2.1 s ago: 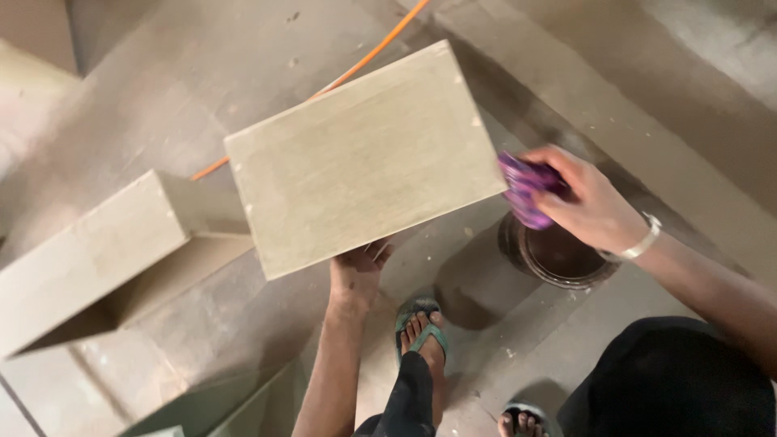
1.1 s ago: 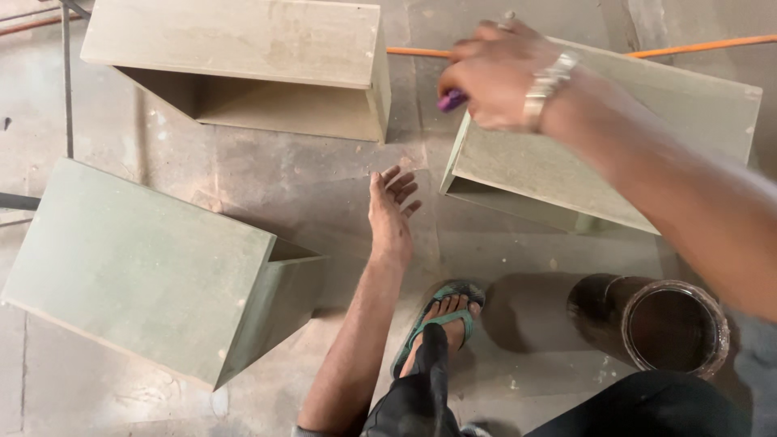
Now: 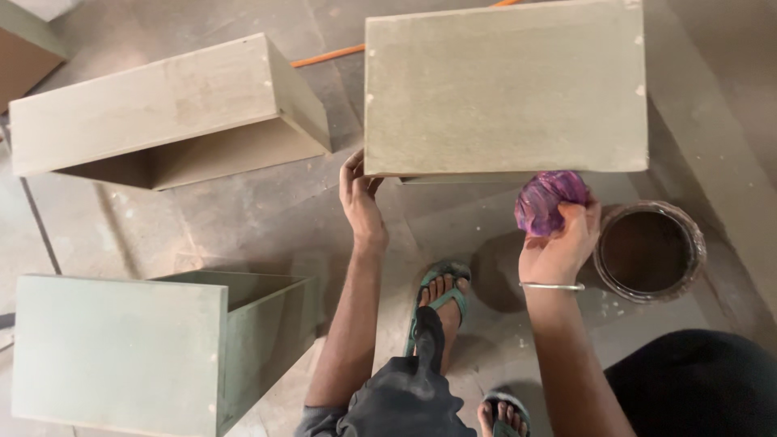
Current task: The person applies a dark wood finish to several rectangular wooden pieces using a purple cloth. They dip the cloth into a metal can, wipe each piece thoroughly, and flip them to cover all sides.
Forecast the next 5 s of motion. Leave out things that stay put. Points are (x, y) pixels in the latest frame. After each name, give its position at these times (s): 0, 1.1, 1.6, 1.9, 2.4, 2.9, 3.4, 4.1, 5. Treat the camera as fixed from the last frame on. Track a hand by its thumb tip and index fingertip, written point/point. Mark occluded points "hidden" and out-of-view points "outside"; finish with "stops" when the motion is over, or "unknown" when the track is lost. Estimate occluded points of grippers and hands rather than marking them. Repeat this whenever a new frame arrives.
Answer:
purple cloth wad: (549, 202) (673, 182) (400, 139) (515, 148) (623, 188) (629, 46) (625, 124) (587, 88) (503, 41)
left hand: (360, 172)/(364, 154) (424, 140)/(453, 128) (419, 157)/(445, 135) (412, 149)/(449, 136) (412, 138)/(454, 126) (440, 132)/(481, 124) (418, 148)/(455, 143) (332, 182)/(360, 188) (272, 98)/(341, 72)
right hand: (542, 207)/(551, 187) (677, 183)/(701, 161) (403, 184)/(394, 145) (537, 190)/(505, 150) (647, 223)/(622, 184) (660, 73)/(618, 45) (642, 163)/(610, 117) (591, 120)/(563, 87) (494, 75)/(493, 38)

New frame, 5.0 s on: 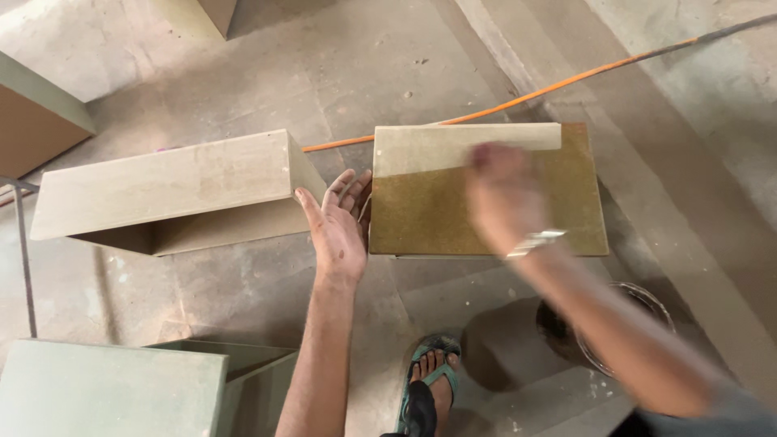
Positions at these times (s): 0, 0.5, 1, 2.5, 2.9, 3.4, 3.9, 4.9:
purple cloth wad: (486, 157) (567, 146) (391, 133) hidden (674, 370) (602, 351) (364, 351) (366, 333)
green wooden box: (134, 391) (134, 391) (134, 391) (134, 391) (134, 391) (134, 391) (134, 419) (125, 434)
left hand: (294, 193)/(352, 172) (299, 192)/(354, 176) (300, 191)/(355, 176) (462, 304)/(469, 305) (460, 308)/(468, 307) (373, 329)/(381, 320) (112, 362)/(84, 350) (253, 338)/(236, 376)
right hand: (480, 181)/(478, 154) (555, 168)/(546, 140) (405, 151)/(401, 137) (594, 335)/(593, 334) (688, 367)/(660, 339) (627, 344)/(588, 326) (370, 340)/(351, 326) (362, 325)/(359, 311)

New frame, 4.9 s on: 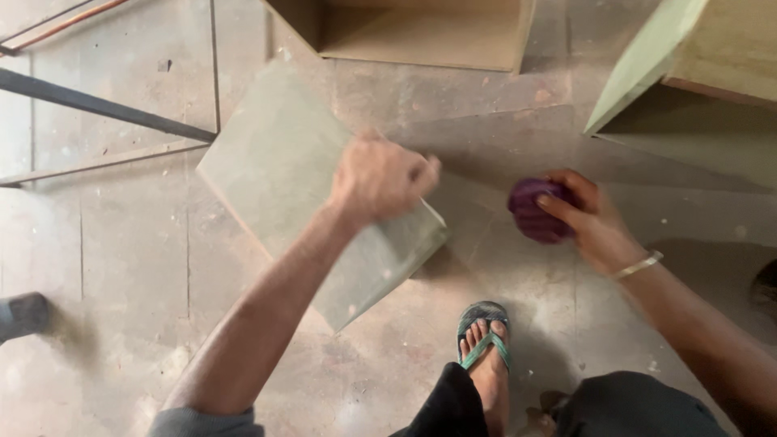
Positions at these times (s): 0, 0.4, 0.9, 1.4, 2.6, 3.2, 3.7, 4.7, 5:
purple cloth wad: (540, 210) (508, 156) (456, 104) (438, 260) (442, 356) (459, 307) (401, 135) (396, 340) (276, 342)
green wooden box: (318, 200) (348, 249) (354, 242) (351, 249) (371, 231) (384, 222) (378, 210) (380, 184) (391, 179)
left hand: (431, 162)/(400, 197) (452, 340)/(409, 339) (418, 287)/(387, 212) (358, 196)/(337, 161) (359, 180)/(346, 164) (328, 191)/(320, 177) (265, 246)/(274, 231) (202, 308)/(280, 265) (205, 309)/(286, 267)
right hand: (542, 199)/(539, 183) (516, 160)/(508, 128) (456, 101)/(426, 93) (438, 241)/(427, 218) (440, 352)/(433, 333) (454, 326)/(436, 301) (436, 161)/(408, 156) (433, 352)/(380, 366) (295, 335)/(276, 333)

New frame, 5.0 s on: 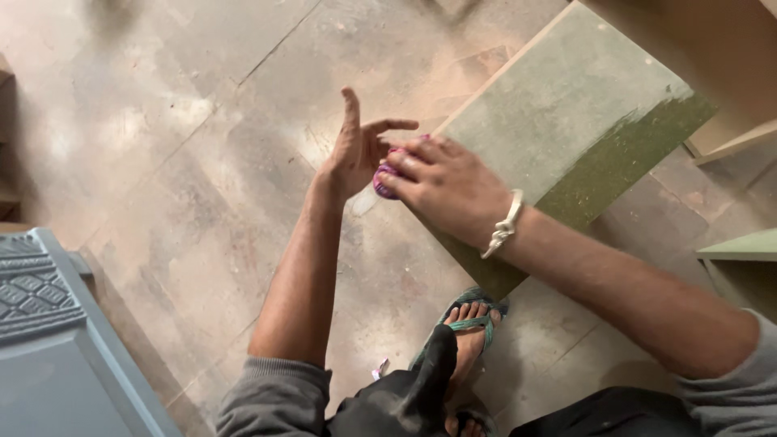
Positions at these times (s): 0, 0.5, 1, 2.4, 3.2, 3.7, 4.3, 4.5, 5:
purple cloth wad: (393, 174) (450, 126) (607, 19) (560, 40) (600, 32) (647, 177) (602, 295) (636, 320) (713, 364)
green wooden box: (559, 146) (546, 156) (532, 158) (512, 167) (484, 164) (473, 165) (461, 168) (460, 167) (291, 135)
left hand: (341, 90)/(416, 127) (349, 85)/(416, 126) (417, 79)/(444, 106) (403, 65)/(430, 96) (359, 90)/(411, 112) (354, 102)/(400, 120) (428, 284)/(417, 243) (443, 266)/(436, 248) (303, 137)/(289, 122)
right hand: (414, 183)/(400, 167) (467, 132)/(456, 109) (645, 43)/(611, 18) (569, 61)/(551, 39) (617, 58)/(603, 25) (626, 199)/(656, 177) (588, 310)/(611, 291) (631, 328)/(655, 308) (706, 374)/(727, 352)

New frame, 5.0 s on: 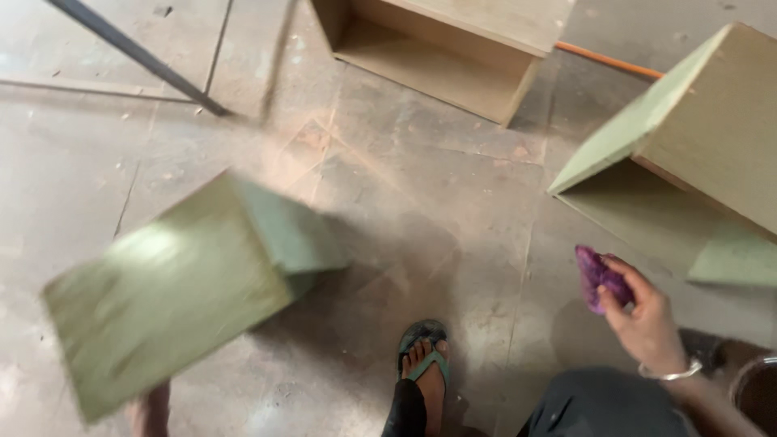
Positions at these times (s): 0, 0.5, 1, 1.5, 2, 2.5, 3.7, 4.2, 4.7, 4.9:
purple cloth wad: (601, 280) (712, 338) (776, 418) (720, 397) (577, 294) (425, 147) (408, 109) (422, 136) (431, 152) (435, 150)
green wooden box: (176, 291) (220, 292) (223, 238) (226, 184) (229, 131) stops
long narrow wooden box: (443, 46) (443, 46) (443, 46) (443, 46) (443, 46) (443, 46) outside outside outside outside
metal can of wood finish: (747, 386) (747, 386) (747, 386) (750, 416) (564, 287) (417, 161) (372, 109) stops
left hand: (162, 307)/(142, 301) (363, 338)/(363, 316) (693, 373)/(668, 324) (699, 400)/(687, 342) (522, 272)/(519, 236) (395, 176)/(386, 153) outside/(396, 13) (353, 3)/(375, 30) (352, 17)/(383, 28) (357, 20)/(380, 27)
right hand: (602, 291)/(603, 264) (723, 342)/(721, 326) (774, 417)/(775, 411) (726, 398)/(718, 379) (569, 295)/(562, 282) (424, 143)/(414, 142) (402, 110)/(397, 103) (420, 131)/(411, 120) (439, 148)/(431, 139) (442, 147)/(430, 137)

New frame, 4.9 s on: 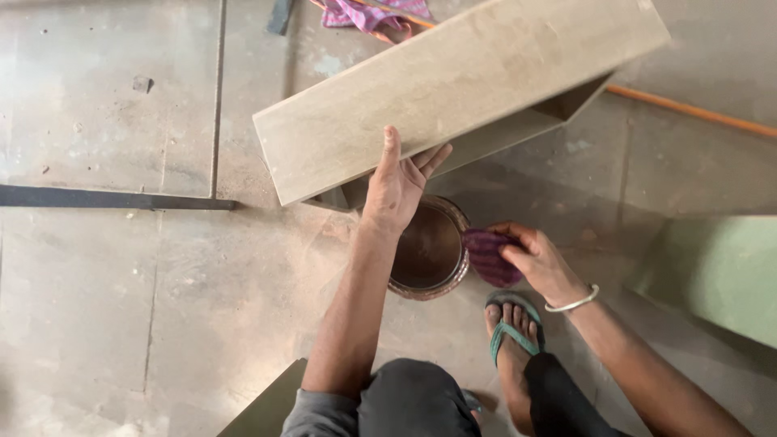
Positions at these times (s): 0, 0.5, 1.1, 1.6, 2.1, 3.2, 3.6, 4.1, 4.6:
purple cloth wad: (493, 255) (491, 243) (320, 187) (314, 186) (400, 161) (397, 164) (565, 100) (646, 78) (713, 13)
long narrow wooden box: (455, 103) (454, 65) (456, 61) (456, 61) (460, 62) (454, 74) (448, 70) (447, 67) (442, 74)
left hand: (387, 132)/(413, 116) (377, 121)/(413, 111) (213, 156)/(230, 145) (206, 118)/(228, 108) (225, 120)/(246, 110) (311, 109)/(269, 111) (314, 115)/(271, 114) (306, 128)/(272, 129) (261, 123)/(266, 123)
right hand: (502, 253)/(484, 236) (495, 236)/(478, 220) (328, 184)/(325, 170) (316, 182)/(317, 164) (394, 153)/(396, 137) (413, 152)/(420, 139) (576, 85)/(586, 84) (661, 61)/(671, 60) (691, 33)/outside

